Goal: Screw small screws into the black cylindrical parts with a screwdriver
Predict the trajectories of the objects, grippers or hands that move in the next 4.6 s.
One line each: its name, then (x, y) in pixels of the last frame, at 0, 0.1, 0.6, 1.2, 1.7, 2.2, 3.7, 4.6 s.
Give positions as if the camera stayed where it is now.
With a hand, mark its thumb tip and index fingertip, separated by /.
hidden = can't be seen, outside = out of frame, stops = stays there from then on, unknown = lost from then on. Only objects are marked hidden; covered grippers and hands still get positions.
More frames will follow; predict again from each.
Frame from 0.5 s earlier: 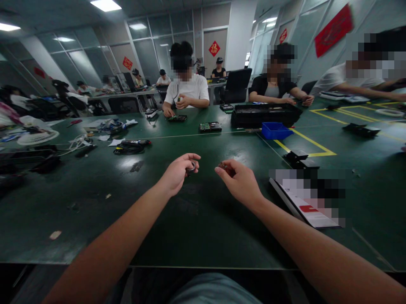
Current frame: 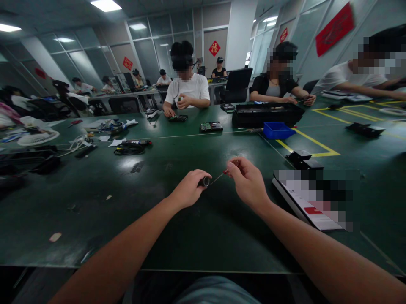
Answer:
black cylindrical part: (204, 182) (203, 178) (203, 176) stops
left hand: (205, 186)/(212, 180) (206, 183)/(212, 175) (207, 181)/(210, 170) stops
right hand: (228, 163)/(226, 167) (229, 162)/(226, 164) (230, 161)/(228, 161) (221, 169)/(223, 169) (225, 167)/(220, 171) (227, 162)/(224, 164) (232, 158)/(228, 162) (225, 165)/(222, 172)

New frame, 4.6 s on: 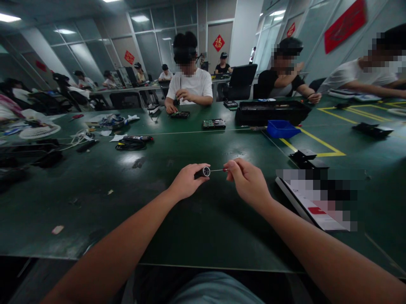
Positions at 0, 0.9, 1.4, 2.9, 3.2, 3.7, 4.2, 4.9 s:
right hand: (228, 163)/(224, 170) (237, 154)/(233, 162) (230, 159)/(227, 164) stops

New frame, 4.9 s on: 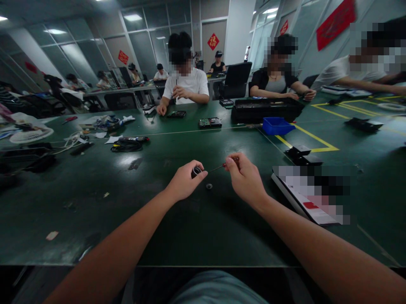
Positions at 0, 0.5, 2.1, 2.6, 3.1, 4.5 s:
small red-handled screwdriver: (225, 165) (224, 167) (221, 169) (220, 169) (220, 170) (219, 175)
black cylindrical part: (196, 171) (205, 184) (33, 181) (17, 197) (55, 175) (200, 173)
left hand: (206, 173)/(204, 171) (211, 189)/(210, 185) (36, 179)/(35, 173) (19, 197)/(14, 191) (56, 170)/(56, 166) (202, 178)/(206, 169)
right hand: (228, 159)/(225, 163) (227, 159)/(224, 163) (223, 162)/(220, 166) (222, 162)/(219, 167) (221, 163)/(219, 167) (219, 163)/(220, 171)

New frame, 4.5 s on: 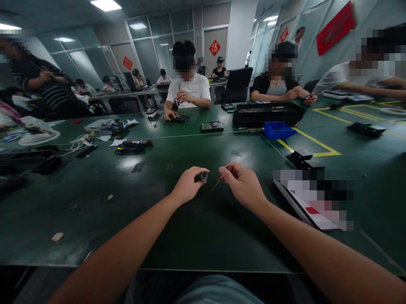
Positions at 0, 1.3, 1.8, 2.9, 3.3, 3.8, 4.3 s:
small red-handled screwdriver: (221, 179) (222, 171) (222, 171) (222, 168) stops
left hand: (204, 181)/(208, 172) (204, 179)/(206, 168) (204, 180)/(206, 168) (203, 177)/(205, 165) (204, 177)/(208, 167) stops
right hand: (221, 167)/(222, 175) (223, 164)/(233, 179) (223, 172)/(220, 167) (226, 163)/(223, 164) (232, 157)/(230, 164) (230, 160)/(226, 164) (227, 160)/(225, 165)

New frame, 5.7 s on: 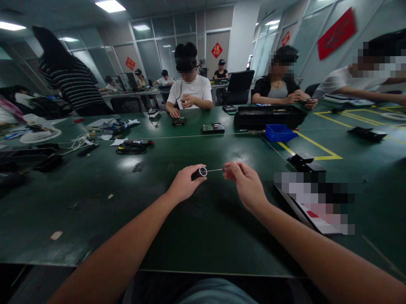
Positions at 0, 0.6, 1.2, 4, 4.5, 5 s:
right hand: (230, 162)/(225, 166) (234, 161)/(229, 167) (228, 165)/(226, 171) (223, 169)/(221, 175) stops

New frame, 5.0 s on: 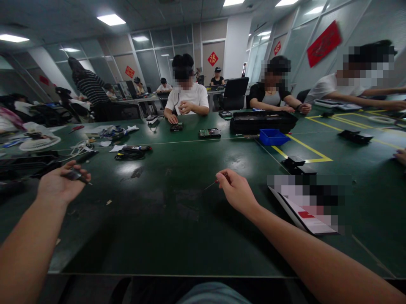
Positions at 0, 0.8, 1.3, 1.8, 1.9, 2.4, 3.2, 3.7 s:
black cylindrical part: hidden (181, 169) (201, 184) (196, 178) stops
right hand: (218, 174)/(216, 180) (218, 174)/(216, 180) (218, 174)/(216, 178) (225, 170)/(220, 169) (223, 170)/(219, 169) (217, 172)/(224, 185) (219, 173)/(214, 181) (219, 174)/(214, 177)

